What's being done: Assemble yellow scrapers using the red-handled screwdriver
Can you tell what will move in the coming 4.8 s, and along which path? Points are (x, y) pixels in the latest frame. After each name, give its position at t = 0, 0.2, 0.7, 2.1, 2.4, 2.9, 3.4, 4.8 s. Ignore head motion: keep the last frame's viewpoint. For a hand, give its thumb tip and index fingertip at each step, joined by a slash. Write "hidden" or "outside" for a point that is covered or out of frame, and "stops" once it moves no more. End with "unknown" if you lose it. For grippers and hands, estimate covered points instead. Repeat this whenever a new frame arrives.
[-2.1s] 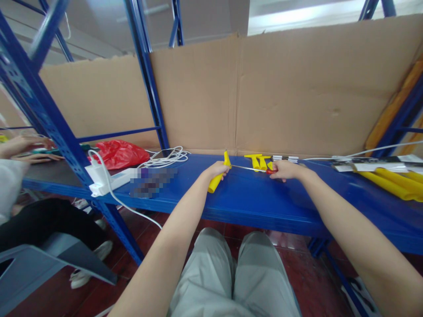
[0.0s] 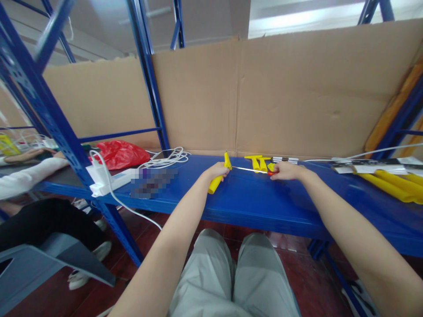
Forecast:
yellow T-shaped scraper: (220, 175) (220, 176) (220, 176) (234, 173) (235, 173) (236, 174) (232, 173) (228, 175)
red-handled screwdriver: (266, 173) (266, 172) (266, 172) (259, 179) stops
left hand: (226, 175)/(229, 171) (226, 175)/(229, 171) (226, 175)/(229, 171) (239, 175)/(247, 173) (240, 176)/(249, 173) (241, 177)/(248, 175) (237, 174)/(243, 172) (234, 174)/(237, 173)
right hand: (271, 178)/(277, 177) (269, 179)/(274, 178) (271, 177)/(275, 177) (248, 169)/(249, 169) (252, 168)/(251, 169) (253, 169)/(251, 171) (255, 170)/(253, 172) (252, 176)/(249, 178)

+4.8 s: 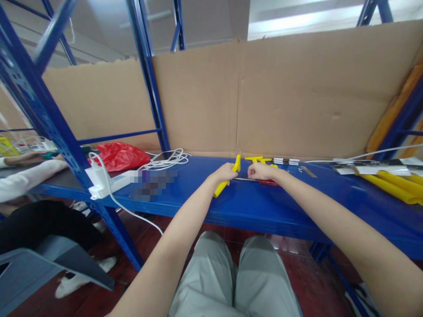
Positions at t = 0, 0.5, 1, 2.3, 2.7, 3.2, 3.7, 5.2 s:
yellow T-shaped scraper: (228, 177) (228, 177) (228, 178) (231, 178) (231, 178) (245, 173) (279, 171) (222, 169)
left hand: (234, 176)/(238, 174) (234, 176)/(238, 175) (234, 177)/(238, 176) (237, 179)/(241, 178) (239, 179)/(241, 177) (259, 169)/(258, 170) (290, 165)/(292, 167) (228, 161)/(229, 158)
right hand: (252, 177)/(250, 180) (275, 167)/(277, 171) (303, 173)/(305, 177) (262, 168)/(258, 168) (257, 173)/(254, 172) (290, 157)/(285, 155) (300, 162)/(294, 160) (297, 173)/(294, 178)

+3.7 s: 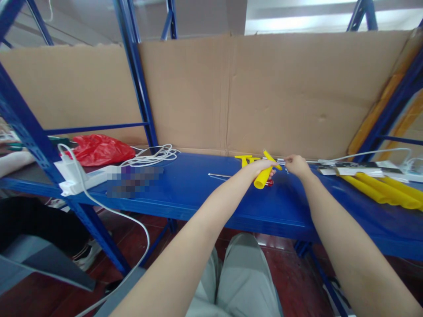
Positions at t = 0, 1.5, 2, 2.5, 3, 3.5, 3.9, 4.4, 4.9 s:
yellow T-shaped scraper: (266, 171) (211, 167) (212, 170) stops
red-handled screwdriver: (246, 180) (246, 180) (246, 180) (246, 180) (246, 180) (246, 180) (246, 180) (250, 176) (254, 165)
left hand: (277, 165)/(279, 167) (217, 159)/(218, 156) (219, 163)/(216, 157) (220, 164)/(217, 157) (220, 165)/(219, 159) (220, 167)/(218, 159) (217, 167)/(215, 162) (216, 167)/(212, 159) (217, 168)/(216, 159)
right hand: (287, 162)/(282, 161) (284, 173)/(281, 178) (282, 174)/(274, 173) (277, 174)/(276, 174) (278, 174)/(274, 173) unknown

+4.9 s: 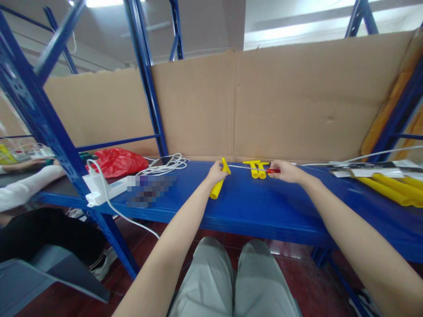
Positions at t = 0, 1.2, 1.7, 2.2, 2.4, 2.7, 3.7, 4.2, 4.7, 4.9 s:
right hand: (270, 174)/(272, 172) (271, 172)/(273, 171) (269, 172)/(271, 170) (270, 172)/(273, 173) (271, 170)/(271, 171) (272, 171)/(271, 171) (272, 174)/(274, 176) (272, 176)/(274, 180) stops

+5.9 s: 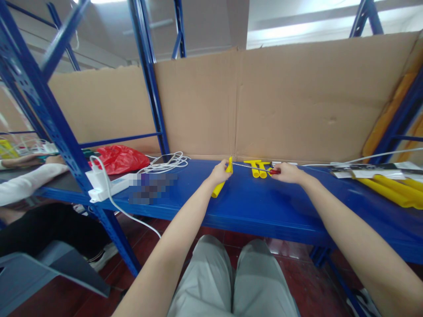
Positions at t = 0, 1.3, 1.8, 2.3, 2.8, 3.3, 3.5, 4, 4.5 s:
yellow T-shaped scraper: (223, 178) (223, 178) (223, 178) (223, 179) (223, 179) (237, 173) stops
red-handled screwdriver: (266, 170) (266, 170) (267, 171) (266, 172) (268, 179) (261, 181) stops
left hand: (230, 174)/(230, 164) (230, 174)/(230, 164) (230, 173)/(231, 164) (230, 174)/(231, 164) (230, 173)/(230, 165) (235, 175)/(245, 165) (239, 175)/(252, 167) (241, 174)/(254, 167) (242, 172)/(255, 165)
right hand: (272, 175)/(275, 177) (274, 174)/(274, 173) (273, 175)/(275, 177) (272, 177)/(277, 177) (269, 185)/(275, 181) (254, 175)/(253, 175) (250, 174)/(249, 174) (250, 170)/(252, 172) (252, 167)/(254, 169)

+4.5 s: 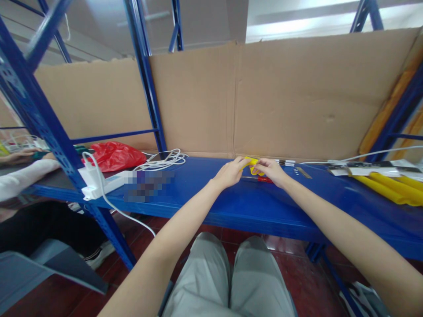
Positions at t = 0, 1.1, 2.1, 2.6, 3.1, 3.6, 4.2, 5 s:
yellow T-shaped scraper: (238, 170) (237, 174) (230, 175) (230, 175) (253, 172) (285, 170) (244, 154) (229, 168)
left hand: (240, 170)/(253, 162) (243, 172)/(251, 162) (237, 171)/(240, 161) (237, 172)/(241, 161) (263, 164)/(262, 157) (292, 163)/(296, 162) (249, 156)/(255, 143) (236, 167)/(247, 158)
right hand: (250, 164)/(252, 167) (253, 163)/(254, 168) (301, 176)/(301, 180) (299, 174)/(297, 175) (296, 164)/(294, 166) (293, 158)/(293, 160) (282, 178)/(285, 179) (286, 176)/(284, 178)

